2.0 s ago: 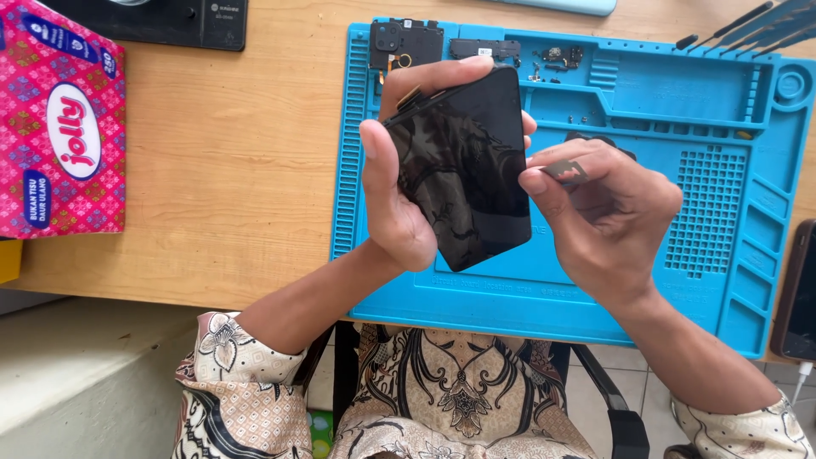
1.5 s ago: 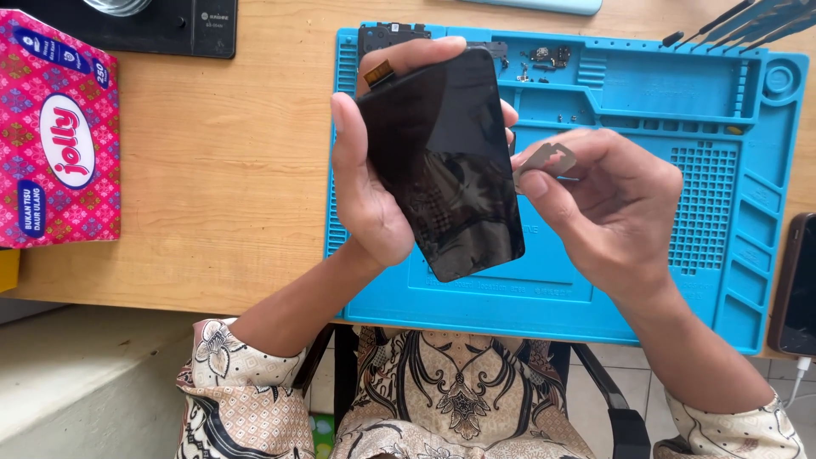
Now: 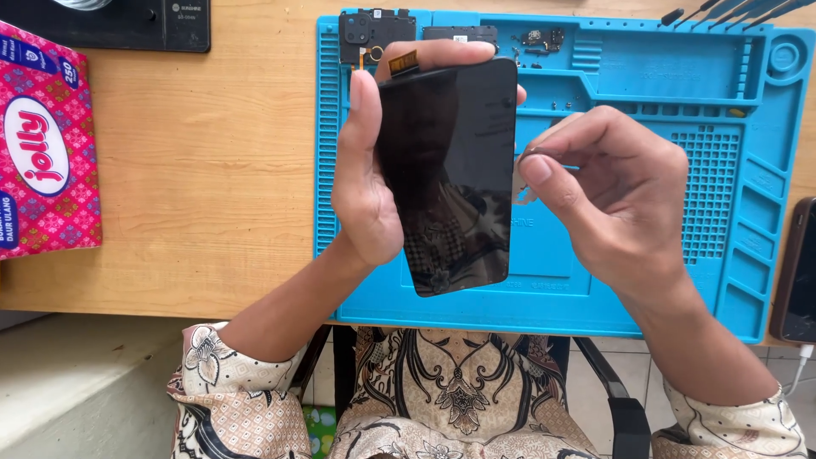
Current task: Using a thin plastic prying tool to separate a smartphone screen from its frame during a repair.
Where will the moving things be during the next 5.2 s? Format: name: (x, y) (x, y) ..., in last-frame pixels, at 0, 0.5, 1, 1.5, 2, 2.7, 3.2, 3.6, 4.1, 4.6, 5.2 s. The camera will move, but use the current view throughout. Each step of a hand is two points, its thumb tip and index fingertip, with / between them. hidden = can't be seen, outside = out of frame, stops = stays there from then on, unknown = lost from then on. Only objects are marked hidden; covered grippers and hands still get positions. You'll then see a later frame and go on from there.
black smartphone screen assembly: (450, 175) (459, 179) (421, 163) (378, 138) (442, 87) (522, 218) (481, 172) (471, 173) (421, 120) (415, 116) (384, 71)
metal razor blade: (524, 179) (532, 163) (540, 133) (539, 155) stops
left hand: (357, 74)/(472, 60) (371, 78)/(478, 62) (314, 48)/(435, 28) (223, 81)/outside (189, 116)/outside (514, 154)/(565, 143) (406, 112)/(552, 128) (390, 117)/(541, 119) (328, 51)/(488, 56) (312, 43)/(480, 60) (353, 34)/(377, 15)
right hand: (525, 160)/(536, 158) (549, 135)/(562, 142) (531, 143)/(540, 108) (514, 152)/(529, 126) (592, 98)/(577, 89) (606, 108)/(571, 156) (574, 132)/(595, 89) (592, 141)/(601, 105) (585, 158)/(591, 120) (593, 156)/(585, 121) (456, 198)/(460, 144)

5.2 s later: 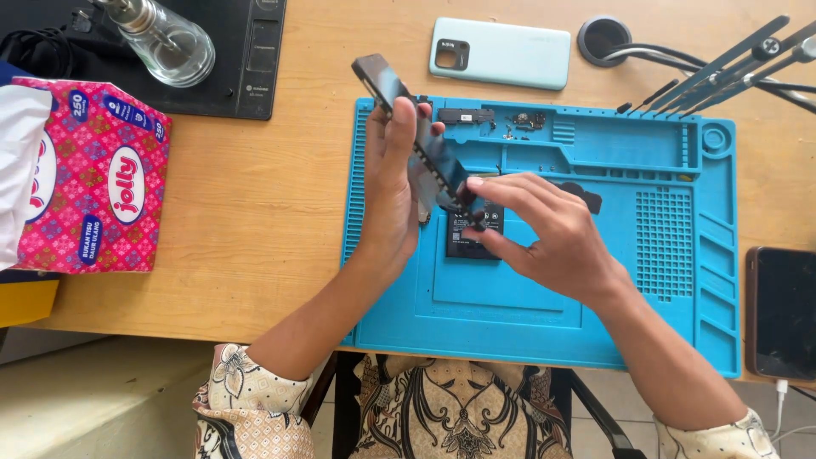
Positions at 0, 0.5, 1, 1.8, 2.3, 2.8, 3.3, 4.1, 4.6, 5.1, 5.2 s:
black smartphone screen assembly: (416, 138) (468, 98) (466, 100) (478, 111) (503, 276) (484, 220) (474, 215) (476, 215) (469, 213) stops
flat black prying tool: (576, 196) (576, 196) (576, 196) (576, 196) (576, 196) (576, 196) (576, 196) (572, 191) (571, 194) (580, 174) (582, 169)
left hand: (399, 113)/(410, 101) (478, 173)/(402, 89) (489, 179)/(408, 78) (485, 183)/(423, 115) (489, 178)/(547, 204) (445, 186)/(545, 151) (462, 209)/(526, 170) (459, 213)/(508, 117) (448, 207)/(512, 122) (418, 160)/(510, 119) (417, 166)/(513, 120)
right hand: (466, 235)/(471, 191) (542, 185)/(540, 137) (519, 190)/(527, 136) (531, 188)/(549, 124) (551, 227)/(548, 188) (605, 141)/(588, 139) (564, 162)/(580, 158) (562, 204)/(562, 185) (571, 212)/(567, 189) (593, 194)/(571, 172) (592, 178)/(588, 141)

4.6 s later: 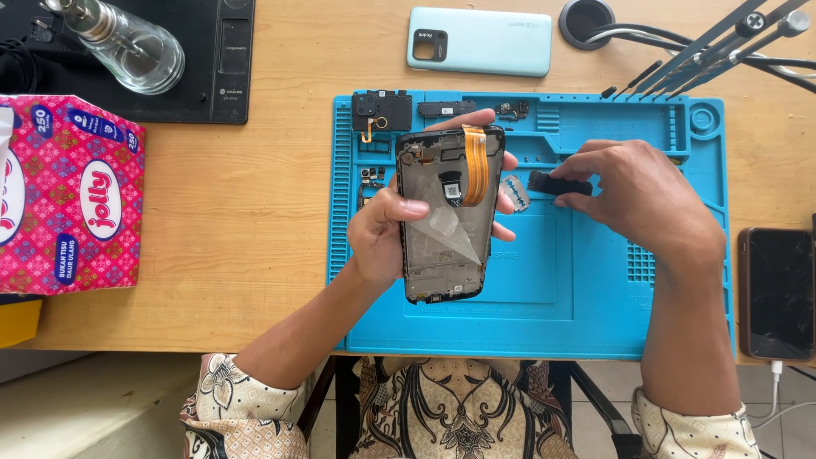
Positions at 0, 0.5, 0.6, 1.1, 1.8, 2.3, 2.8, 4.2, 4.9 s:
black smartphone screen assembly: (449, 213) (447, 213) (448, 214) (472, 231) (466, 230) (459, 243) stops
flat black prying tool: (558, 185) (564, 164) (566, 159) (657, 161) (605, 165) (593, 185) (580, 183) (575, 199) (571, 196)
left hand: (424, 209)/(490, 115) (391, 162)/(488, 112) (390, 168)/(490, 113) (512, 232)/(475, 102) (485, 198)/(497, 167) (413, 169)/(504, 155) (450, 184)/(506, 174) (455, 180)/(516, 168) (457, 175)/(515, 169)
right hand: (561, 202)/(556, 178) (581, 183)/(559, 161) (579, 167)/(574, 129) (654, 190)/(650, 144) (570, 184)/(582, 164) (545, 199)/(572, 170) (544, 191)/(564, 180) (520, 179)/(540, 188) (533, 182)/(537, 186)

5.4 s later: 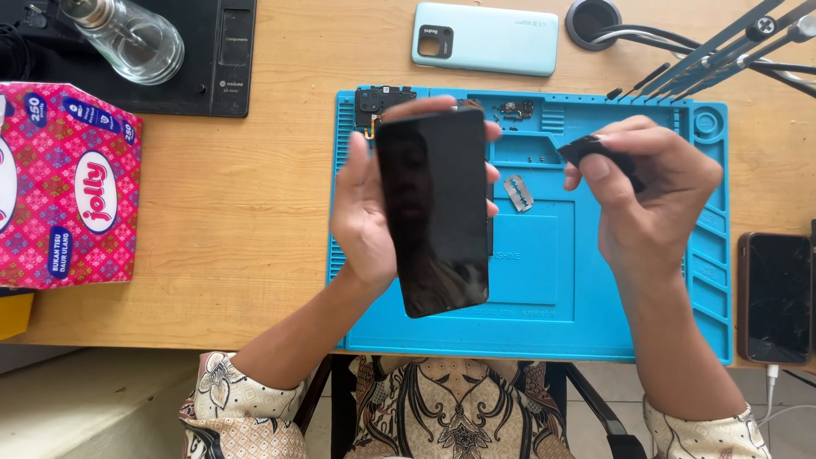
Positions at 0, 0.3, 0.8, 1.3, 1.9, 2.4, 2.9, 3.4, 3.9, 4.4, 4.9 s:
black smartphone screen assembly: (436, 210) (386, 176) (365, 160) (507, 71) (366, 214) (356, 209) (357, 210) (361, 213) stops
flat black prying tool: (602, 159) (549, 188) (542, 207) (694, 151) (576, 210) (566, 220) (541, 231) (543, 237) stops
left hand: (355, 135)/(452, 107) (275, 144)/(341, 75) (243, 148)/(287, 67) (286, 127)/(331, 63) (332, 262)/(431, 177) (268, 276)/(429, 170) (256, 284)/(434, 152) (260, 292)/(448, 162) (263, 287)/(452, 163) stops
right hand: (589, 155)/(599, 144) (541, 173)/(536, 182) (472, 218)/(525, 222) (619, 142)/(666, 165) (509, 222)/(556, 229) (540, 216)/(548, 209) (500, 233)/(518, 222) (499, 227)/(511, 229) stops

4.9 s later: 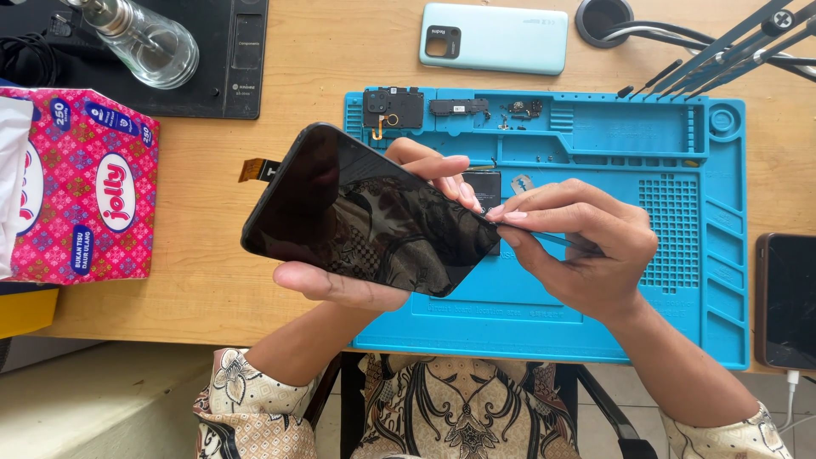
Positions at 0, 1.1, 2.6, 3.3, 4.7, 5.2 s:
black smartphone screen assembly: (366, 213) (376, 217) (382, 215) (396, 202) (392, 173) (390, 179)
flat black prying tool: (548, 237) (540, 252) (547, 245) (549, 239) (639, 142) (639, 140)
left hand: (274, 282)/(458, 165) (295, 290)/(462, 173) (309, 281)/(440, 180) (325, 247)/(454, 175) (304, 171)/(438, 130) (307, 176)/(451, 152)
right hand: (501, 226)/(511, 225) (497, 232)/(506, 237) (493, 227)/(506, 234) (490, 220)/(503, 223) (626, 134)/(637, 117) (515, 209)/(525, 163)

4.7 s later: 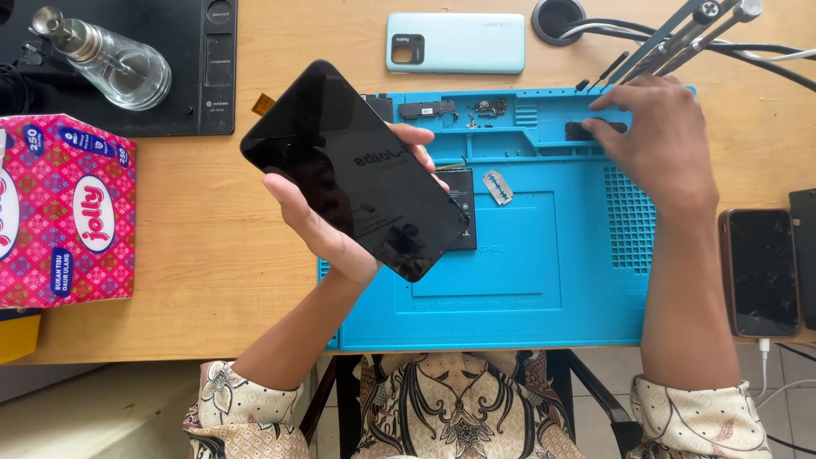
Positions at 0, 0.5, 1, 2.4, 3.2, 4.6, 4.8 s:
black smartphone screen assembly: (354, 171) (352, 177) (372, 183) (381, 188) (367, 181) (375, 186) (376, 187)
metal razor blade: (497, 187) (491, 184) (500, 179) (460, 198) (498, 174) (467, 197) (463, 198)
left hand: (268, 175)/(395, 128) (272, 179)/(408, 148) (294, 183)/(417, 136) (300, 206)/(417, 145) (281, 196)/(401, 135) (293, 197)/(400, 132) (295, 197)/(402, 132)
right hand: (587, 125)/(595, 108) (488, 203)/(493, 159) (501, 190)/(501, 178) (465, 214)/(471, 203) (504, 183)/(515, 172) (465, 210)/(464, 196) (464, 213)/(466, 200)

